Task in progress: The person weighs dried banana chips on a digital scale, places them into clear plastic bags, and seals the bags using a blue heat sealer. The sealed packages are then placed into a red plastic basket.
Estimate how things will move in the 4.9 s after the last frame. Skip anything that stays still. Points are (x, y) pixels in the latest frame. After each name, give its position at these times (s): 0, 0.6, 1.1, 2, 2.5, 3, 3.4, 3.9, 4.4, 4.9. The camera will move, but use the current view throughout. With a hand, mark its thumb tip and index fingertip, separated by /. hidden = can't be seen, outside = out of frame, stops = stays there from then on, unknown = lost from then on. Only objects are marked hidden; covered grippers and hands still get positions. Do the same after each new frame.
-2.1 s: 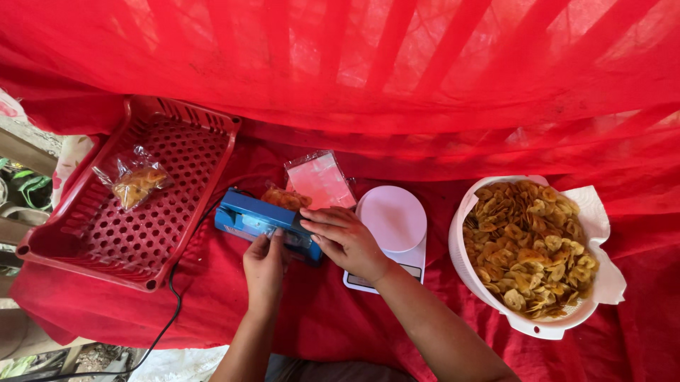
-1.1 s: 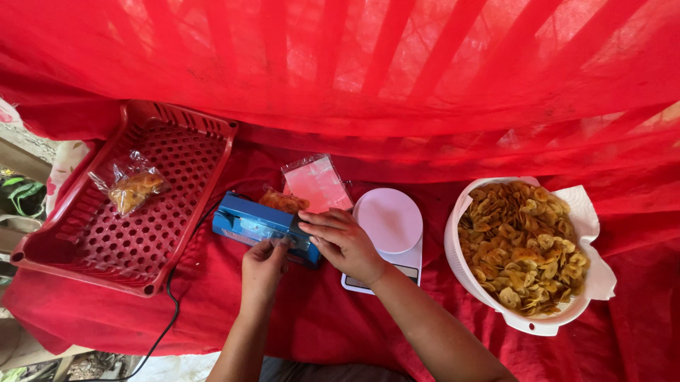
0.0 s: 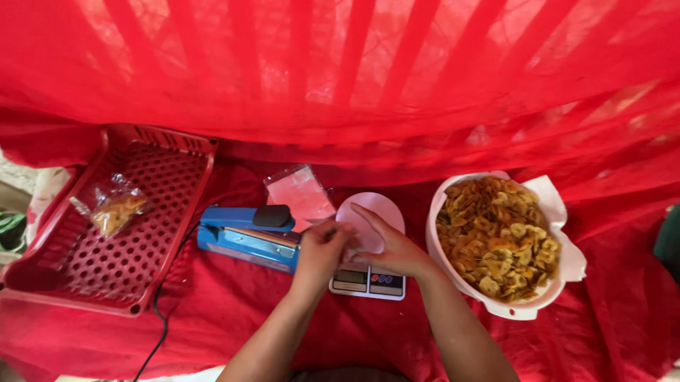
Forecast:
clear bag filled with banana chips: (348, 242) (390, 233) (384, 233) (380, 235) (375, 226) (373, 227) (372, 228) (372, 230) (301, 300) (294, 282)
blue heat sealer: (250, 238) (250, 238) (250, 238) (250, 238) (250, 238) (250, 238) (250, 238) (250, 238) (255, 236) (243, 226)
left hand: (347, 230)/(355, 232) (386, 229)/(390, 218) (377, 228)/(383, 220) (374, 231)/(378, 222) (372, 225)/(376, 216) (366, 220)/(371, 215) (352, 210)/(362, 219) (353, 211)/(367, 212) (279, 274)/(291, 272) (257, 249)/(287, 241)
right hand: (358, 256)/(355, 209) (395, 236)/(384, 223) (391, 235)/(379, 227) (387, 235)/(376, 232) (384, 233)/(374, 226) (389, 231)/(379, 222) (396, 219)/(383, 217) (396, 217)/(388, 214) (302, 275)/(307, 224) (276, 255)/(294, 191)

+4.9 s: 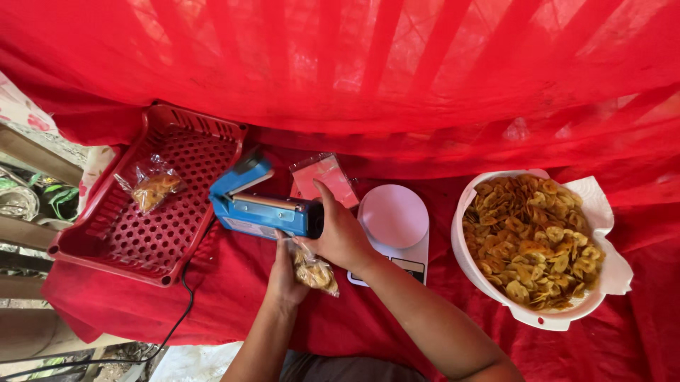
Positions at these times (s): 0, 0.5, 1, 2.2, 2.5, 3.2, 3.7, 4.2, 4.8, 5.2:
clear bag filled with banana chips: (312, 270) (301, 272) (301, 270) (311, 272) (319, 291) (335, 247) (357, 228) (265, 228) (289, 232) (293, 233)
left hand: (278, 234)/(308, 229) (259, 230)/(291, 229) (260, 228)/(292, 229) (273, 230)/(304, 233) (294, 249)/(320, 259) (314, 223)/(331, 224) (320, 218)/(331, 216) (252, 243)/(251, 231) (275, 236)/(270, 225) (283, 240)/(271, 226)
right hand: (296, 241)/(317, 180) (318, 236)/(308, 213) (316, 229)/(306, 214) (306, 242)/(310, 187) (306, 244)/(315, 188) (354, 234)/(347, 219) (370, 204)/(363, 203) (282, 228)/(264, 215) (301, 245)/(288, 221) (304, 242)/(289, 214)

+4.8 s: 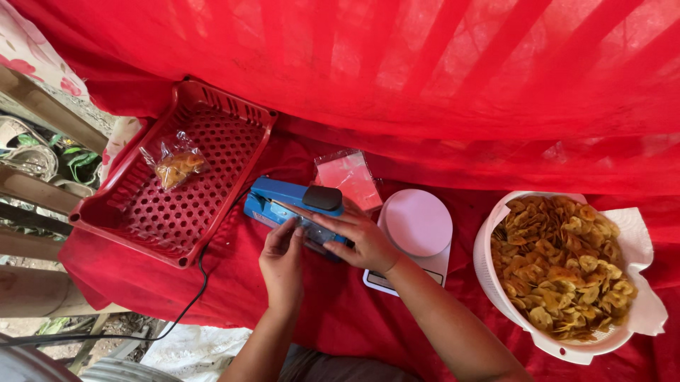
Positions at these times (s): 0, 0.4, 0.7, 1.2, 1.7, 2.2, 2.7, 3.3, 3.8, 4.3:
clear bag filled with banana chips: (313, 228) (317, 229) (308, 226) (310, 226) (312, 198) stops
left hand: (299, 230)/(293, 218) (305, 234)/(295, 219) (307, 233)/(287, 214) (311, 234)/(287, 215) (310, 235)/(285, 214) (311, 234)/(285, 214) (310, 234)/(282, 215) (298, 225)/(305, 237) stops
right hand: (325, 244)/(314, 217) (328, 240)/(316, 210) (325, 232)/(309, 205) (332, 224)/(317, 197) (337, 234)/(324, 216) (339, 235)/(326, 218) stops

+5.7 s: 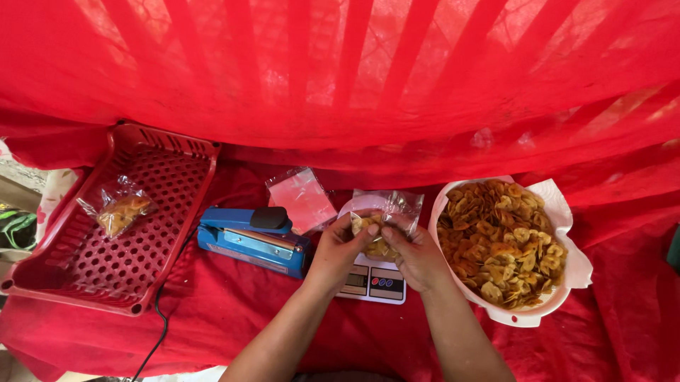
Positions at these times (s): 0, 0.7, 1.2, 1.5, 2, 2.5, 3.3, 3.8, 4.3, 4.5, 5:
clear bag filled with banana chips: (382, 228) (343, 231) (156, 197) (162, 188) stops
small clear plastic bag: hidden hidden hidden hidden hidden hidden (340, 200) (390, 205) (404, 188) (394, 202) (426, 205)
left hand: (374, 228)/(380, 215) (321, 213)/(330, 207) (131, 155)/(104, 142) (269, 143)/(259, 118) (327, 235)/(321, 216) (319, 226)/(313, 206) (340, 189)/(343, 173) (361, 196)/(375, 187) (382, 204)/(379, 209) (394, 203)/(390, 207) (416, 226)/(426, 217)
right hand: (389, 231)/(381, 219) (375, 242)/(361, 226) (398, 222)/(388, 212) (334, 227)/(324, 217) (330, 204)/(328, 201) (328, 224)/(323, 220) (342, 248)/(335, 222) (421, 183)/(415, 181) (419, 208)/(442, 190) (388, 221)/(402, 202) (434, 216)/(428, 195)

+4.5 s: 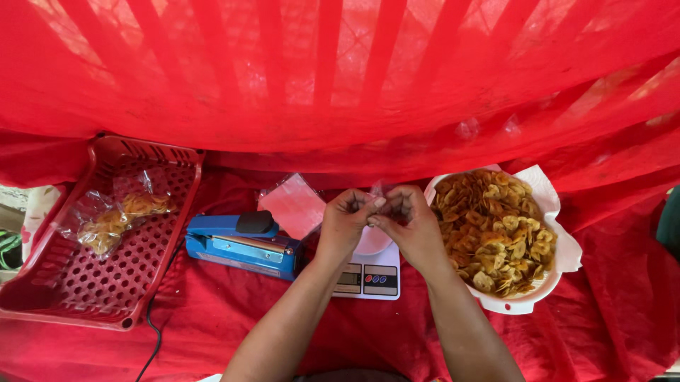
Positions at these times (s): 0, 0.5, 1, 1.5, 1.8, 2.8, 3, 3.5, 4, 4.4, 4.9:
small clear plastic bag: (379, 197) (411, 198) (399, 192) (407, 204) (408, 212) (412, 208) (407, 209) (405, 211) (395, 207) (393, 215) (399, 200)
banana chip: hidden hidden hidden (425, 197) (419, 192) (420, 188) (413, 185) (397, 197) (399, 200) hidden hidden
left hand: (379, 199)/(375, 202) (402, 220)/(410, 210) (389, 197)/(395, 181) (402, 203)/(407, 191) (400, 204)/(408, 185) (411, 197)/(413, 190) (404, 191)/(405, 185) (391, 188)/(400, 181) (385, 195)/(394, 194) (389, 191)/(396, 190) (385, 193)/(391, 187)
right hand: (373, 217)/(387, 197) (419, 209)/(412, 189) (513, 229)/(520, 214) (437, 200)/(439, 187) (425, 196)/(424, 181) (442, 192)/(436, 182) (436, 188)/(429, 186) (402, 201)/(398, 199) (409, 206)/(410, 198) (391, 220)/(392, 213) (418, 175)/(417, 178)

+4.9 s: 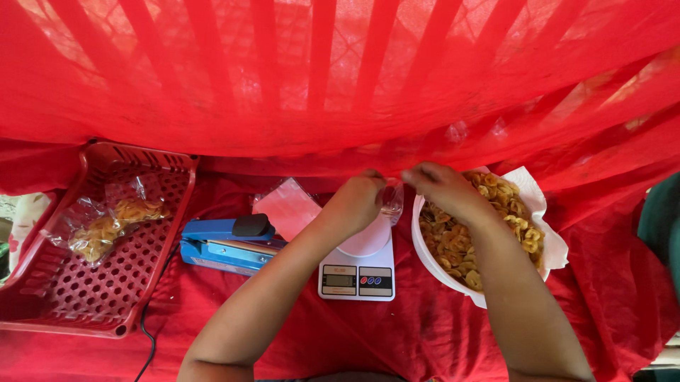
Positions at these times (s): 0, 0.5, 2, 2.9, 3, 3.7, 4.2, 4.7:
small clear plastic bag: (392, 202) (390, 202) (400, 200) (392, 203) (393, 207) (395, 201) (403, 215) (398, 205)
banana chip: hidden hidden hidden hidden hidden (458, 236) (403, 206) hidden
left hand: (379, 195)/(384, 189) (380, 189)/(383, 179) (396, 197)/(401, 182) (375, 189)/(377, 187) (374, 193)/(376, 191) (380, 201)/(386, 188) (393, 215)/(400, 206) (388, 205)/(393, 189)
right hand: (410, 177)/(409, 180) (390, 186)/(389, 175) (403, 194)/(406, 188) (401, 213)/(403, 205) (400, 213)/(405, 205) (461, 238)/(463, 231) (411, 197)/(413, 185) (464, 242)/(469, 224)

